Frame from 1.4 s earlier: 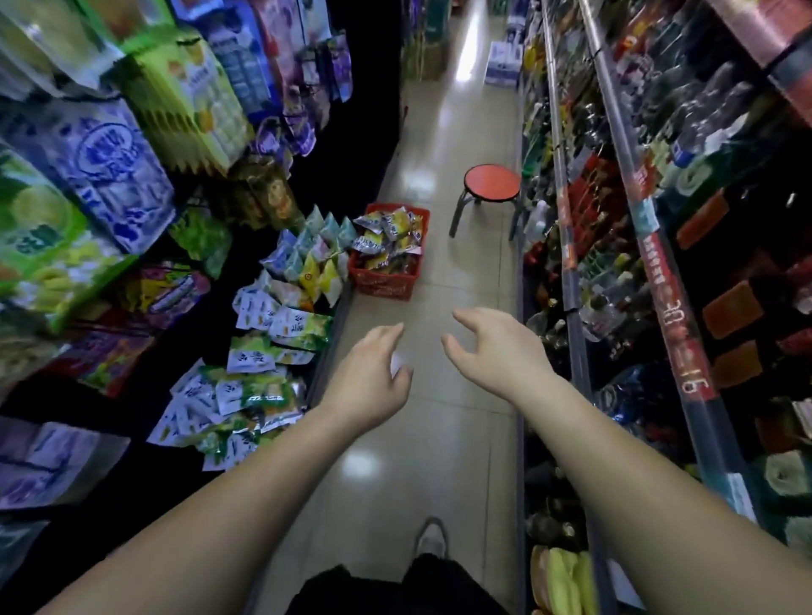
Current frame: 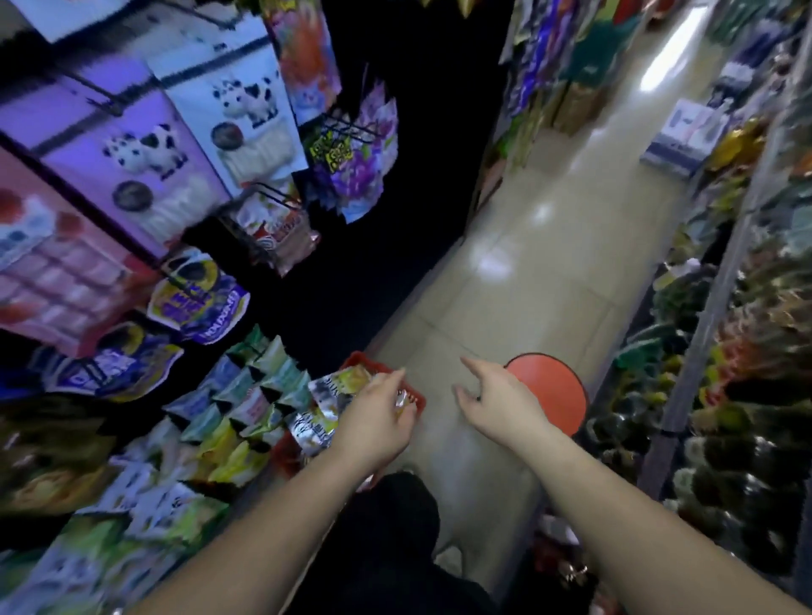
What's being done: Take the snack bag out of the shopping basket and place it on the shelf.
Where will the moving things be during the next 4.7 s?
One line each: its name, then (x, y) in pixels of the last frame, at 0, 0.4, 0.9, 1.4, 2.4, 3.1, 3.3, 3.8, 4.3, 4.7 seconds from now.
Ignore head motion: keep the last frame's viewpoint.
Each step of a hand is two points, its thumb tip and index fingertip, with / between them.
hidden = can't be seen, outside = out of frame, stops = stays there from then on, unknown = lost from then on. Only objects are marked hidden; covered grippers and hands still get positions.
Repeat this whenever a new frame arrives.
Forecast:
bunch of silver-yellow snack bags: hidden hidden hidden (354, 371) (368, 406) (366, 399) (363, 402) (357, 419) (345, 391) (358, 315)
bunch of silver-yellow snack bags: hidden hidden (353, 465) (353, 465) (353, 465) (353, 465) (350, 474) (349, 454) (334, 424) (337, 343)
left hand: (411, 404)/(400, 367) (382, 296)/(367, 276) (345, 288)/(327, 288) (372, 339)/(358, 349) (371, 408)/(351, 417) (356, 397)/(344, 407) (351, 426)/(337, 428) (361, 444)/(341, 454) (351, 424)/(331, 416) (351, 340)/(338, 330)
right hand: (458, 386)/(465, 354) (423, 272)/(423, 256) (345, 257)/(332, 255) (362, 314)/(348, 316) (359, 386)/(342, 381) (349, 399)/(336, 398) (349, 396)/(338, 396) (344, 410)/(329, 412) (340, 378)/(326, 381) (364, 293)/(351, 285)

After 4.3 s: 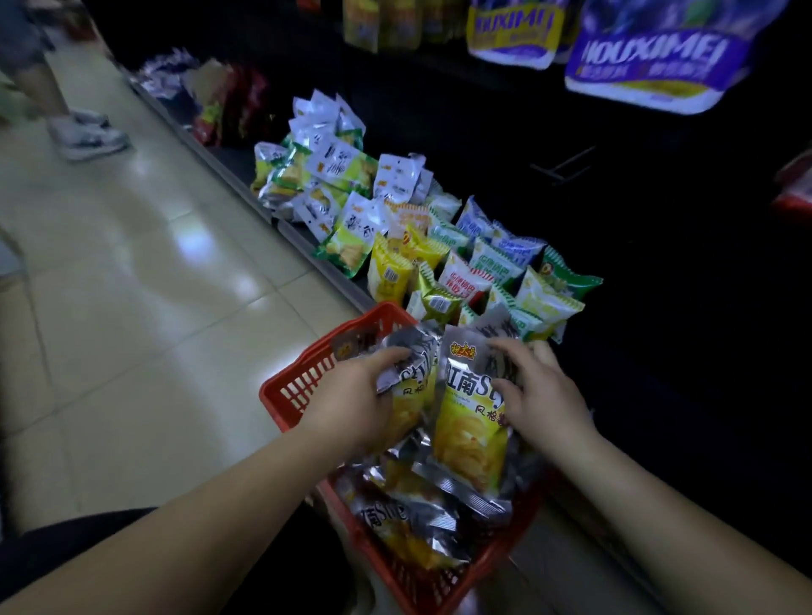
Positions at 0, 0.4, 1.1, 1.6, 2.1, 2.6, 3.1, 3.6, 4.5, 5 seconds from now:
bunch of silver-yellow snack bags: (472, 418) (688, 482) outside outside stops
bunch of silver-yellow snack bags: (409, 383) (599, 398) (762, 531) (715, 521) stops
bunch of silver-yellow snack bags: hidden hidden hidden hidden hidden (422, 474) (457, 404) (431, 416) (372, 415) (382, 454)
bunch of silver-yellow snack bags: (412, 364) (412, 364) (412, 364) (412, 364) (412, 364) (412, 364) (412, 364) (412, 364) (430, 389) (423, 388)
left hand: (386, 390)/(409, 347) (600, 392)/(629, 348) (760, 548)/(734, 503) (609, 522)/(604, 480) (431, 529)/(444, 482) (398, 499)/(401, 494) (417, 421)/(401, 403) (427, 385)/(398, 377) (344, 373)/(360, 368) (350, 412)/(344, 398)
right hand: (494, 382)/(488, 345) (767, 471)/(787, 430) outside (674, 495)/(683, 473) (454, 499)/(447, 469) (427, 496)/(436, 453) (460, 394)/(482, 365) (435, 397)/(443, 390) (434, 459)/(455, 444) (411, 417)/(438, 382)

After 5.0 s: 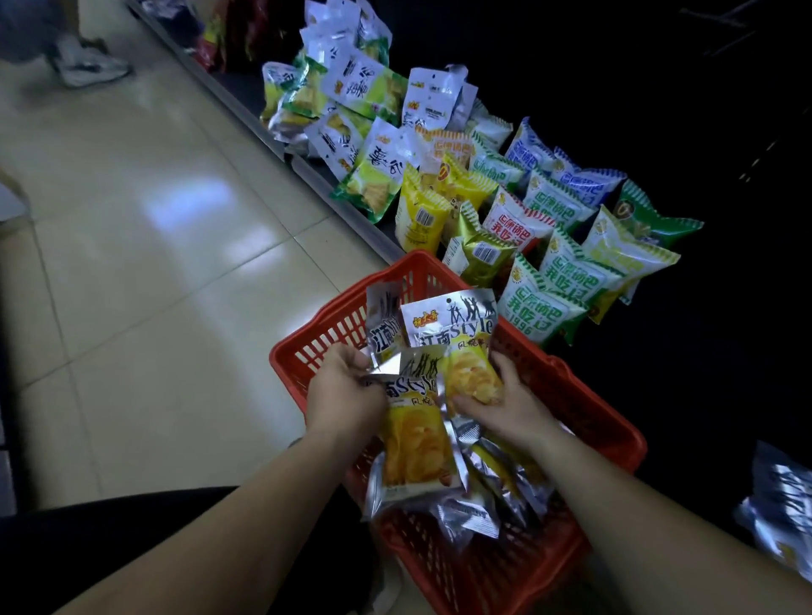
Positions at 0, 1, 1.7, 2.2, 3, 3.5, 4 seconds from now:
bunch of silver-yellow snack bags: (412, 429) (570, 398) outside outside stops
bunch of silver-yellow snack bags: (463, 355) (753, 380) outside outside hidden hidden hidden
bunch of silver-yellow snack bags: hidden hidden hidden hidden (411, 379) (411, 379) (424, 363)
bunch of silver-yellow snack bags: hidden hidden hidden hidden (490, 461) (474, 437) (472, 392)
left hand: (376, 385)/(369, 369) (587, 375)/(592, 366) outside outside (481, 528)/(452, 441) (464, 448)/(437, 419) (432, 384)/(418, 375)
right hand: (452, 394)/(484, 350) (795, 417)/outside outside outside (502, 444)/(495, 422) (463, 490)/(470, 404) (469, 433)/(463, 373)

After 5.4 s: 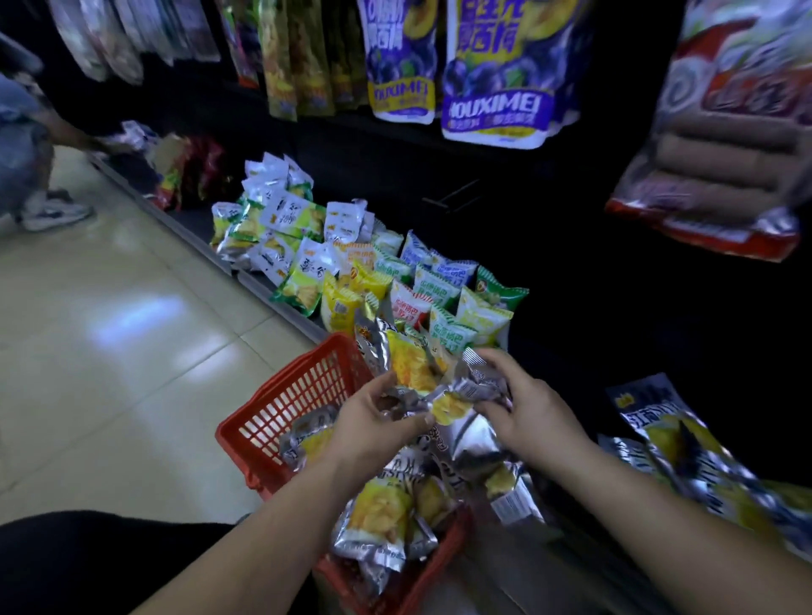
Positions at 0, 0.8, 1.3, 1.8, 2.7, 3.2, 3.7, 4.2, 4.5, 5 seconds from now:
bunch of silver-yellow snack bags: (403, 361) (713, 393) (613, 450) (605, 447) stops
bunch of silver-yellow snack bags: (472, 418) outside outside outside outside hidden hidden hidden hidden hidden
bunch of silver-yellow snack bags: hidden hidden hidden (326, 449) (326, 449) (326, 449) (326, 449) (331, 446) (340, 443) (348, 427)
bunch of silver-yellow snack bags: hidden hidden hidden (386, 504) (386, 504) (386, 504) (394, 494) (389, 493) (391, 485) (390, 474)
left hand: (435, 422)/(396, 377) outside/(743, 425) (757, 546)/(725, 502) (654, 562)/(646, 542) (607, 536)/(587, 505) (386, 474)/(373, 459) (391, 497)/(367, 485) (331, 456)/(311, 447) (349, 459)/(327, 445) (346, 454)/(332, 428)
right hand: (476, 403)/(472, 351) outside outside (734, 536)/(729, 539) (675, 508)/(666, 518) (414, 445)/(418, 452) (381, 475)/(403, 452) (369, 486)/(393, 442) (375, 474)/(397, 438) (388, 476)/(388, 439)

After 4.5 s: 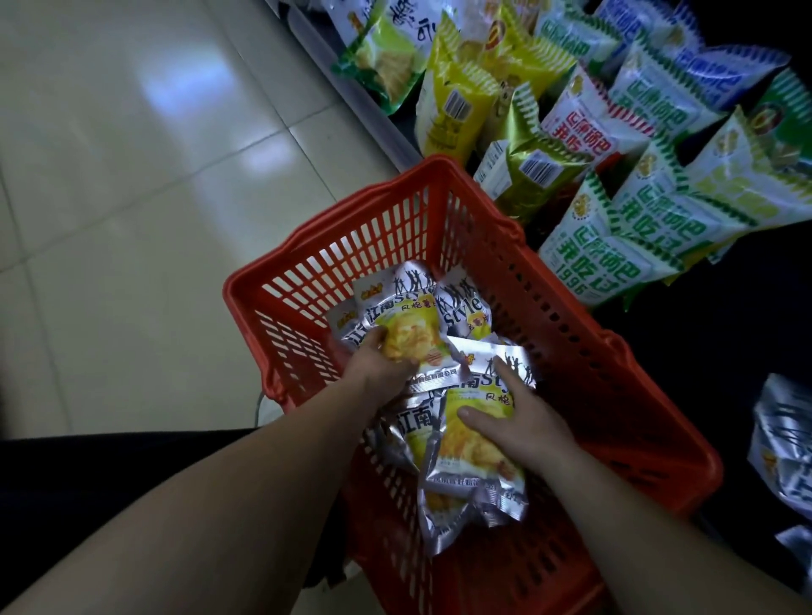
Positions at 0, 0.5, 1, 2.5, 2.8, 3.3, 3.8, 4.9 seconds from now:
bunch of silver-yellow snack bags: (409, 332) (428, 322) (439, 259) outside outside stops
bunch of silver-yellow snack bags: (477, 429) (489, 432) (767, 493) hidden hidden hidden hidden hidden
silver-yellow snack bag: hidden hidden hidden hidden (453, 403) (453, 403) (462, 401) (427, 384)
silver-yellow snack bag: hidden hidden hidden hidden (481, 344) (481, 344) (481, 344) (468, 331)
left hand: (418, 362)/(389, 328) (420, 366)/(403, 317) (431, 313)/(430, 224) outside outside (756, 552)/(753, 504) (480, 420)/(454, 372) (420, 373)/(390, 337)
right hand: (458, 409)/(495, 354) (483, 429)/(494, 369) (668, 417)/(730, 316) outside outside outside (548, 407)/(550, 389) (466, 375)/(480, 358)

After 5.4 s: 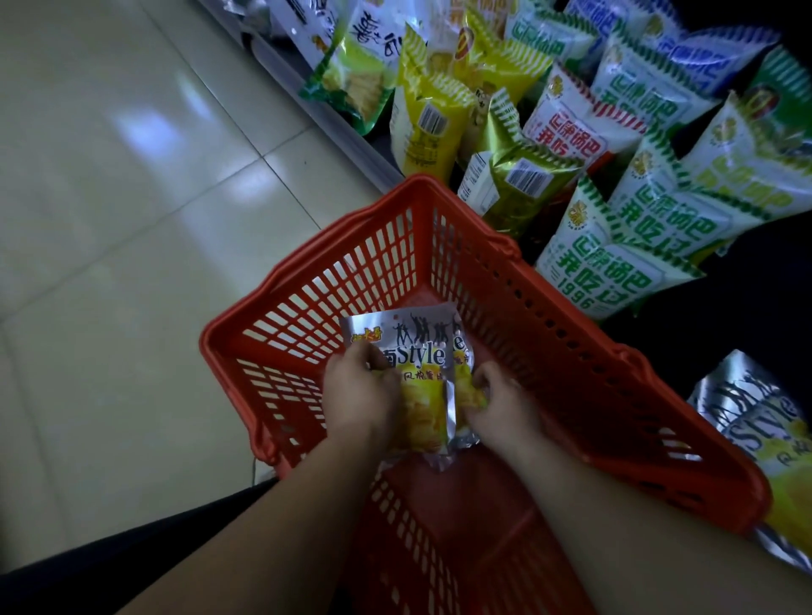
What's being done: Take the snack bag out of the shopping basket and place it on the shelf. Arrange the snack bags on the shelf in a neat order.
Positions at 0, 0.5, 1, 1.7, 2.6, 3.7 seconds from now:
silver-yellow snack bag: (409, 380) (534, 362) outside outside outside hidden
silver-yellow snack bag: (464, 380) (630, 428) outside outside outside outside
left hand: (392, 369)/(385, 368) (530, 336)/(525, 333) unknown
right hand: (470, 415)/(474, 392) (655, 413)/(626, 367) unknown

